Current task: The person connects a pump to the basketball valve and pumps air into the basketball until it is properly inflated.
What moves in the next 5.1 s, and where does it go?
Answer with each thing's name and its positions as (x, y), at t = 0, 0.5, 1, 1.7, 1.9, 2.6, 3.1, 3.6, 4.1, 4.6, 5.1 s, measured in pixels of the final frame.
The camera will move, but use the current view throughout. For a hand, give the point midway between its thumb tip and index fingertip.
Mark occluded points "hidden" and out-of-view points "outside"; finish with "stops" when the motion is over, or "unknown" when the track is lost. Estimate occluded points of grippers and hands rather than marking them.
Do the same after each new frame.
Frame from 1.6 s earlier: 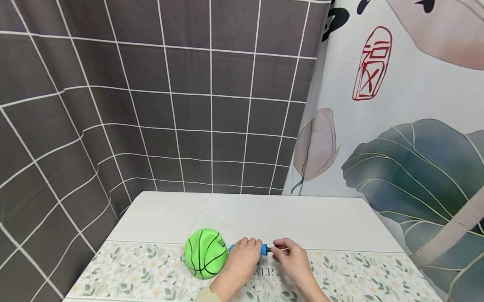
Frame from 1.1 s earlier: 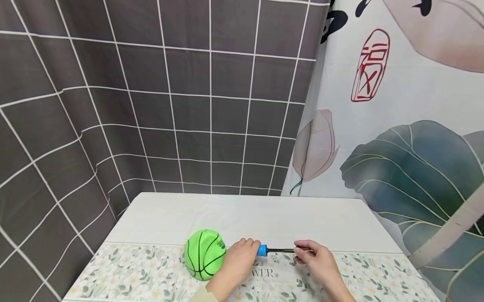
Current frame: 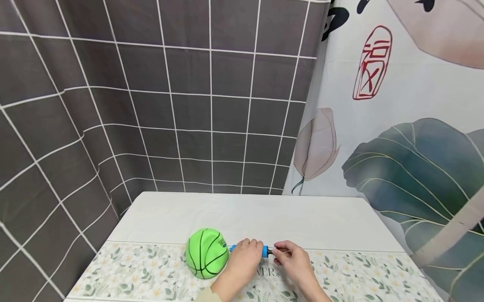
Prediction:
right hand: (278, 250) (299, 249) (309, 247) (280, 250) (287, 249) (307, 248) (280, 250) (297, 249) (308, 250) (280, 251) (305, 247)

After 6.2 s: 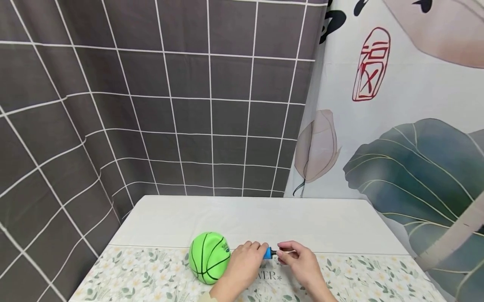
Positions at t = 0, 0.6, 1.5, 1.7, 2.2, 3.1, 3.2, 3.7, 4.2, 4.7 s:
right hand: (281, 251) (313, 248) (283, 256) (288, 257) (317, 253) (285, 254) (291, 252) (315, 251) (292, 253) (292, 251)

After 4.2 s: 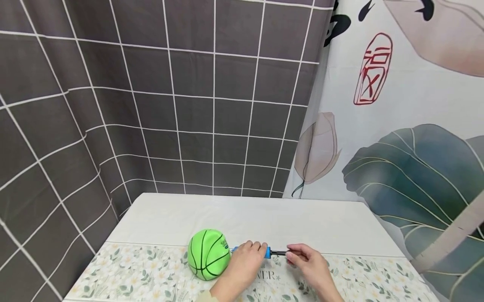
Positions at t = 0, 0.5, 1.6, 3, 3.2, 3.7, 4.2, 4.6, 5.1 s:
right hand: (291, 253) (291, 251) (290, 252) (296, 253) (284, 255) (310, 252) (314, 253) (287, 255) (297, 252)

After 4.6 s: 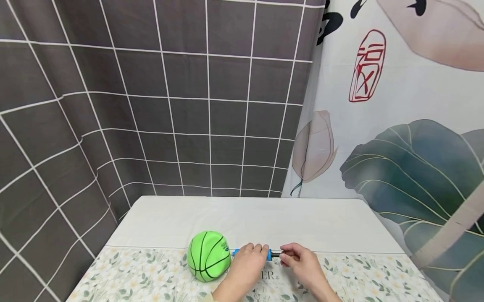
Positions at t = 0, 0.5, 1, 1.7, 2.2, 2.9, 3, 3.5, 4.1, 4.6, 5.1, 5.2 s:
right hand: (285, 254) (296, 252) (314, 250) (282, 254) (303, 252) (307, 251) (302, 252) (283, 256) (312, 250) (312, 249) (281, 253) (280, 253)

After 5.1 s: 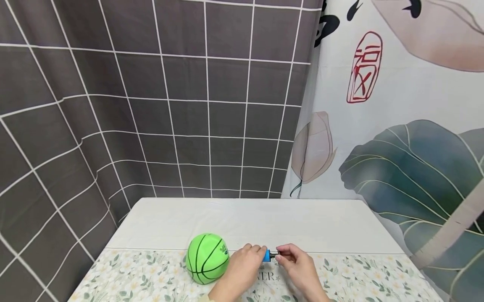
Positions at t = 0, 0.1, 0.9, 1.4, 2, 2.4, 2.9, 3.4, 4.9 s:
right hand: (281, 254) (280, 254) (313, 251) (298, 253) (297, 253) (313, 251) (294, 255) (293, 253) (283, 254)

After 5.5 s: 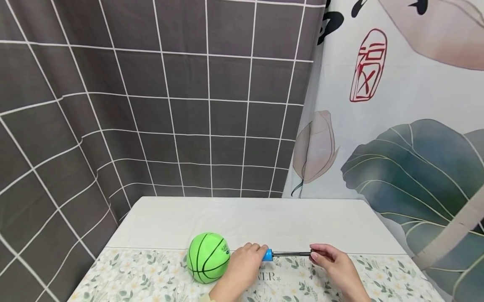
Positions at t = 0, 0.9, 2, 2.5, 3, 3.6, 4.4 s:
right hand: (316, 252) (289, 255) (312, 250) (283, 252) (312, 250) (315, 251) (283, 251)

